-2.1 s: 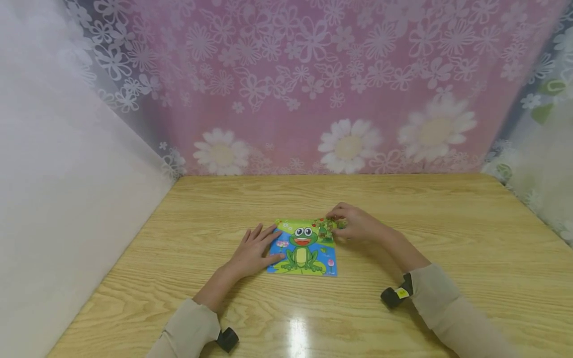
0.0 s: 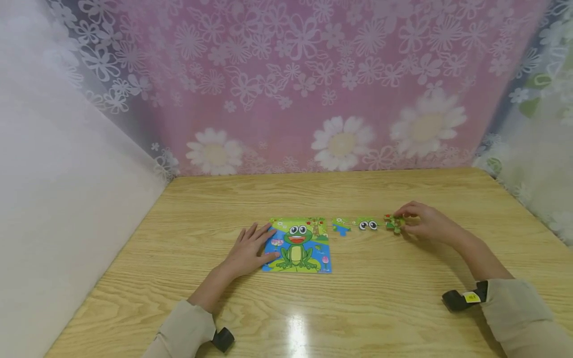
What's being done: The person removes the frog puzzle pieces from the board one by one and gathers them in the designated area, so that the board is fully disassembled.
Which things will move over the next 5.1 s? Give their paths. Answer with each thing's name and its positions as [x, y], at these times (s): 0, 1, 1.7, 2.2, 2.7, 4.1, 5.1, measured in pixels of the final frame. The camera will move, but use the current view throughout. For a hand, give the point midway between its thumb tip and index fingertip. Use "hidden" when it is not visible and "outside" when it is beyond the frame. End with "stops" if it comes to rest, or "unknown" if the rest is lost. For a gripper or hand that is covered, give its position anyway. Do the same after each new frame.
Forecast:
right hand: [403, 222] [401, 226] [390, 220] [356, 219] [313, 226] [284, 243] [284, 242]

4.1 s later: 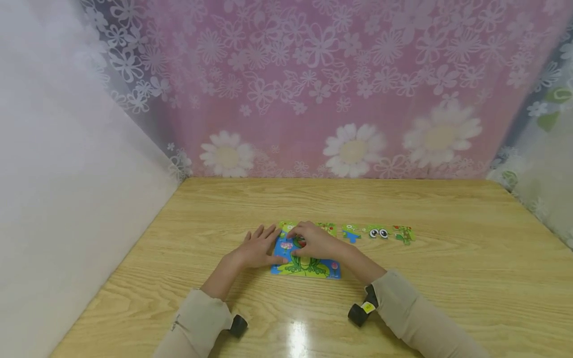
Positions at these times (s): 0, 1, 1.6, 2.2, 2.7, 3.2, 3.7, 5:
blue puzzle piece with pink lotus: [287, 246] [287, 245] [288, 245] [288, 245] [288, 244] [308, 239] [340, 236] [354, 250]
right hand: [295, 246] [294, 245] [297, 244] [298, 245] [297, 242] [317, 236] [350, 235] [365, 252]

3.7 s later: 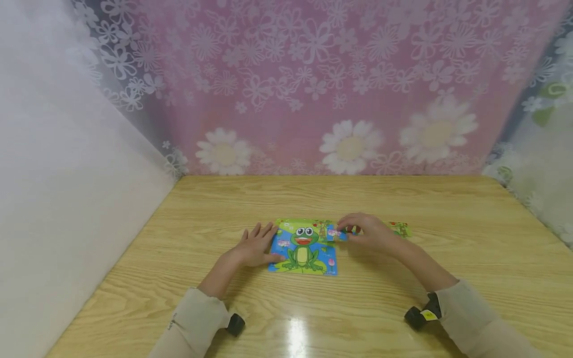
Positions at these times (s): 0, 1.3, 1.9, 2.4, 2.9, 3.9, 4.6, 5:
blue puzzle piece with pink lotus: [337, 234] [351, 248] stops
right hand: [347, 232] [362, 249] [363, 251] [362, 250] [346, 242] [308, 244] stops

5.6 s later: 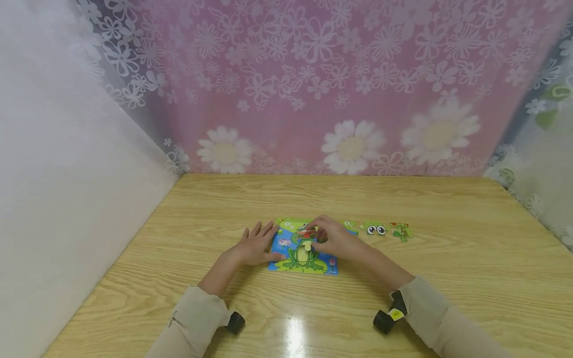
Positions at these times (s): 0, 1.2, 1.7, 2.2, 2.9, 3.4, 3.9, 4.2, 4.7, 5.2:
puzzle piece with frog's red mouth: [306, 238] [354, 238] [373, 242] [381, 246] [382, 249] [383, 250] [383, 250] [384, 246] stops
right hand: [314, 238] [362, 237] [382, 241] [387, 248] [390, 254] [389, 254] [389, 254] [385, 249] [350, 242] [330, 244]

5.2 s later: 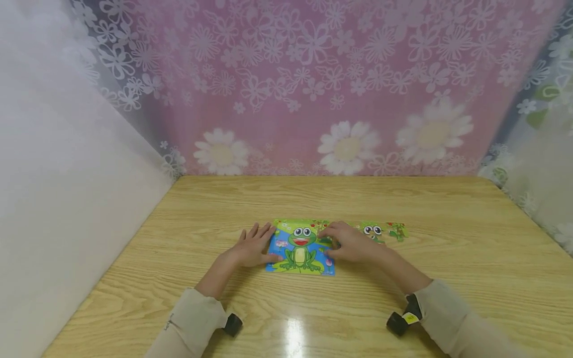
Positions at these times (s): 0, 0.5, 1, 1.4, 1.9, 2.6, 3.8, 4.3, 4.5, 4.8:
blue and green puzzle piece with lily pad: [323, 246] [317, 243] [316, 242] [320, 245] [321, 245] [321, 245] [359, 242] [382, 241] [387, 242] [400, 244]
right hand: [327, 245] [325, 244] [325, 243] [323, 245] [324, 246] [325, 246] [365, 243] [387, 244] [392, 244] [407, 247]

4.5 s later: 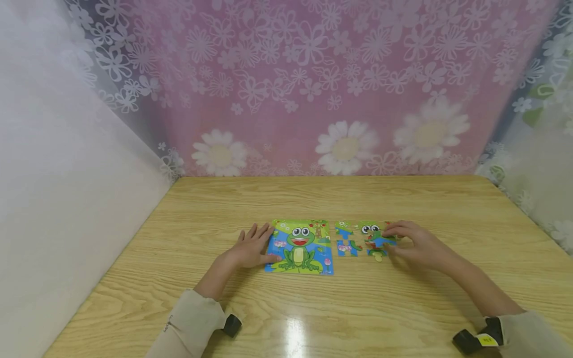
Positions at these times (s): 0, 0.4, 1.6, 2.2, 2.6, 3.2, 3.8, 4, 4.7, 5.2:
blue and green puzzle piece with lily pad: [385, 241] [398, 243] [404, 249] stops
right hand: [390, 243] [404, 246] [409, 254] [408, 250] [392, 241] [346, 241] [307, 245] [296, 248] [289, 256] [289, 255]

